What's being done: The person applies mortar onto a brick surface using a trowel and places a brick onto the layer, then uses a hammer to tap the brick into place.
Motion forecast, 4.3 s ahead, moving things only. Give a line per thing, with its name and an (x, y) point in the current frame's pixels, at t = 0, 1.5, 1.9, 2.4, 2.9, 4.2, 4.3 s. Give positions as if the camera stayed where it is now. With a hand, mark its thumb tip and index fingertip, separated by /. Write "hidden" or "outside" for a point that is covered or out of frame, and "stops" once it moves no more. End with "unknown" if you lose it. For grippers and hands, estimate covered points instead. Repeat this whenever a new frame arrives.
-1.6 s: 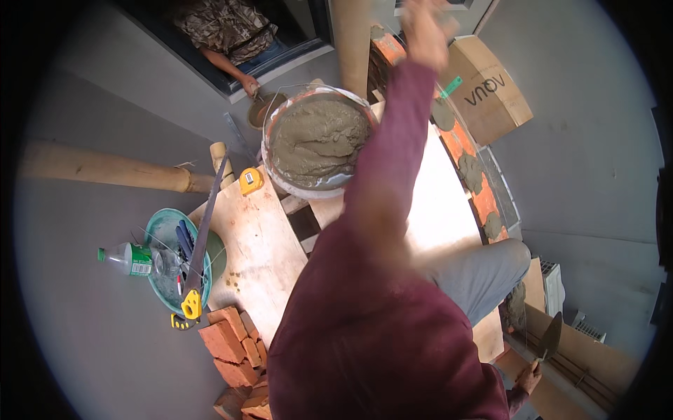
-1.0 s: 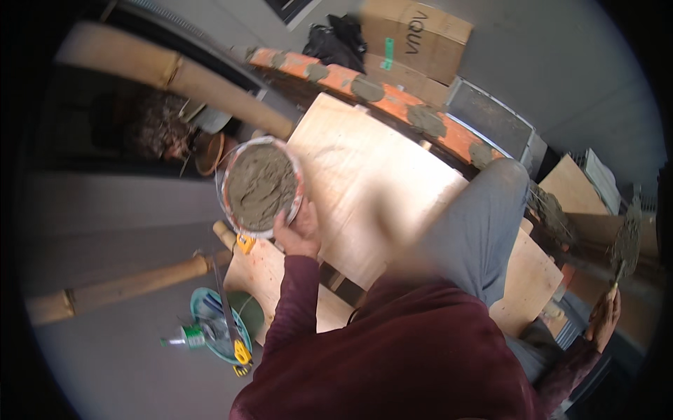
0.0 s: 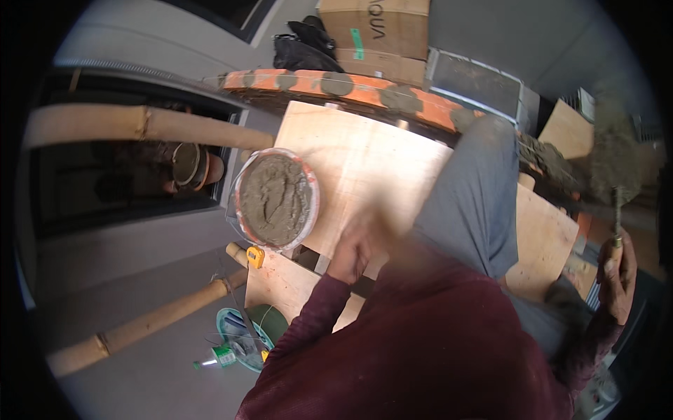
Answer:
mortar-covered trowel with wooden handle: (616, 178) (299, 231) (325, 211) (482, 125) (509, 127) (289, 212) (289, 211)
left hand: (364, 225)/(371, 212) (293, 265)/(277, 261) (288, 269)/(274, 268) (276, 277)/(262, 272) (285, 283)/(272, 282) (294, 265)/(279, 263) (294, 265)/(280, 263)
right hand: (612, 262)/(614, 227) (327, 247)/(326, 242) (367, 240)/(371, 236) (537, 166)/(523, 148) (537, 154)/(529, 140) (306, 207)/(316, 198) (306, 207)/(315, 198)

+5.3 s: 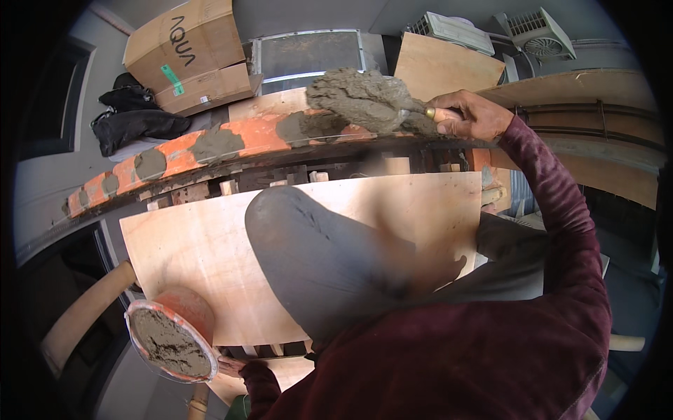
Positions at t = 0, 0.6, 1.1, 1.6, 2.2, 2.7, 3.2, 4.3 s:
mortar-covered trowel with wooden handle: (387, 105) (396, 95) (409, 111) (408, 117) (446, 51) (133, 305) (169, 331) (190, 346)
left hand: (228, 353)/(213, 355) (221, 348)/(213, 361) (218, 349)/(214, 363) (218, 350)/(215, 362) (238, 348)/(226, 360) (231, 344)/(221, 352) (234, 344)/(222, 351) (198, 349)/(190, 359)
right hand: (438, 133)/(430, 120) (437, 115)/(432, 104) (448, 113)/(445, 107) (445, 117)/(451, 114) (537, 93)/(517, 65) (150, 306)/(127, 304) (188, 350)/(179, 344) (198, 352)/(205, 336)

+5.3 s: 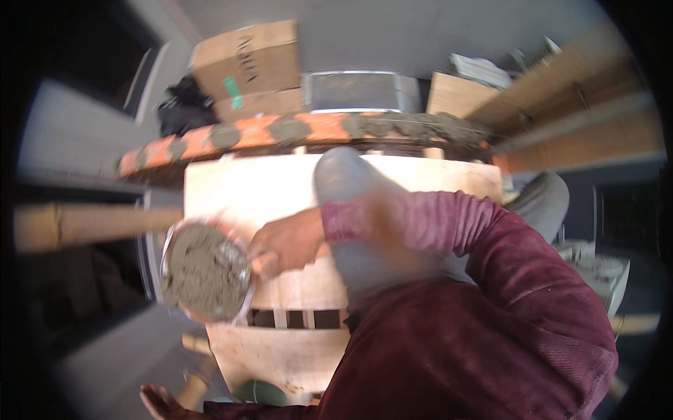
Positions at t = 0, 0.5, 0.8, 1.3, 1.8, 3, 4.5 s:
mortar-covered trowel with wooden handle: (231, 260) (422, 116) (437, 98) (418, 106) (430, 122) (427, 102) (473, 129)
left hand: outside/(140, 387) (288, 22)/(317, 46) (365, 64)/(372, 94) (389, 88)/(393, 111) (393, 87)/(400, 119) (375, 59)/(377, 79) (339, 30)/(366, 44)
right hand: (273, 274)/(273, 268) (472, 144)/(456, 132) (473, 122)/(466, 112) (455, 130)/(447, 117) (453, 125)/(458, 131) (447, 123)/(437, 109) (487, 131)/(491, 133)

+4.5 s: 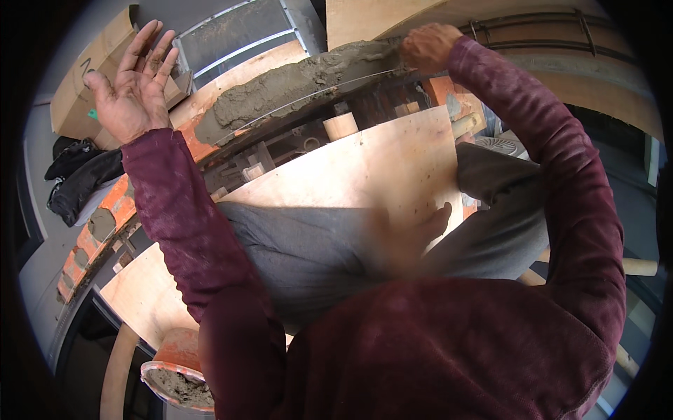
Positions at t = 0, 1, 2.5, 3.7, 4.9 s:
mortar-covered trowel with wooden handle: (387, 57) (390, 56) (207, 376) (474, 165) (396, 74)
left hand: (80, 79)/(150, 32) (85, 60)/(159, 22) (264, 281)/(234, 279) (249, 293)/(218, 292) (251, 294)/(219, 292)
right hand: (411, 56)/(418, 55) (403, 26)/(401, 21) (210, 367)/(206, 359) (475, 216)/(463, 217) (402, 79)/(401, 78)

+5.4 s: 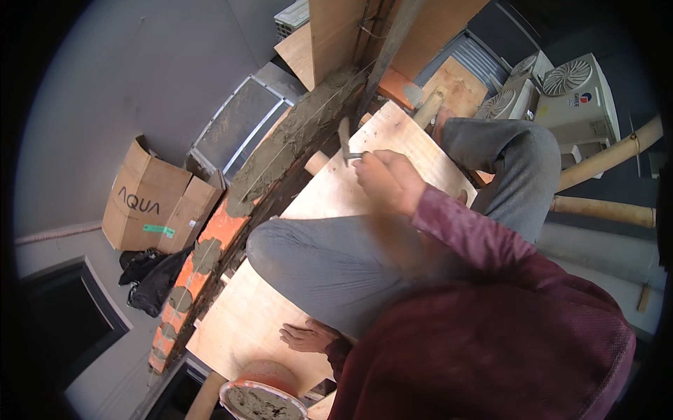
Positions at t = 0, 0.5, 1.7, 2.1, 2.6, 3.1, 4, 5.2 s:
mortar-covered trowel with wooden handle: (347, 147) (283, 195) (259, 409) (319, 178) (378, 46) (364, 70) (292, 130) hidden
left hand: (307, 320)/(283, 326) (312, 313)/(288, 317) (327, 304)/(298, 312) (318, 315)/(291, 320) (314, 323)/(287, 328) (315, 322)/(289, 328) (327, 315)/(298, 322) (285, 280)/(269, 276)
right hand: (369, 155)/(362, 161) (381, 243)/(358, 205) (279, 397)/(268, 384) (387, 184)/(374, 169) (422, 53)/(419, 48) (429, 83)/(411, 66) (311, 141)/(312, 136) (263, 357)/(235, 351)

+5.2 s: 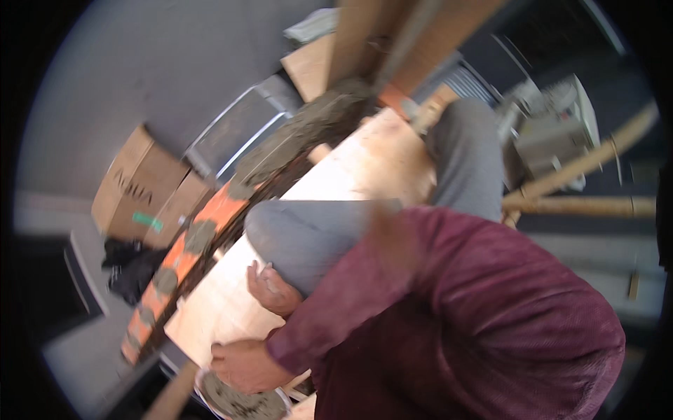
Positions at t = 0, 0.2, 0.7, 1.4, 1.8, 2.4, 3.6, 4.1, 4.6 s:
green water bucket with a clean trowel inside: hidden hidden (570, 343) (554, 358) (548, 408) outside (564, 261) (535, 240) (522, 219)
left hand: (275, 273)/(258, 269) (321, 142)/(316, 130) (335, 134)/(352, 142) (328, 125)/(351, 133) (335, 124)/(355, 131) (336, 126)/(358, 132) (318, 127)/(340, 130) (316, 131)/(337, 134) (315, 132)/(336, 134)
right hand: (258, 333)/(228, 328) (473, 176)/(468, 152) (607, 315)/(613, 314) (613, 376)/(611, 375) unknown

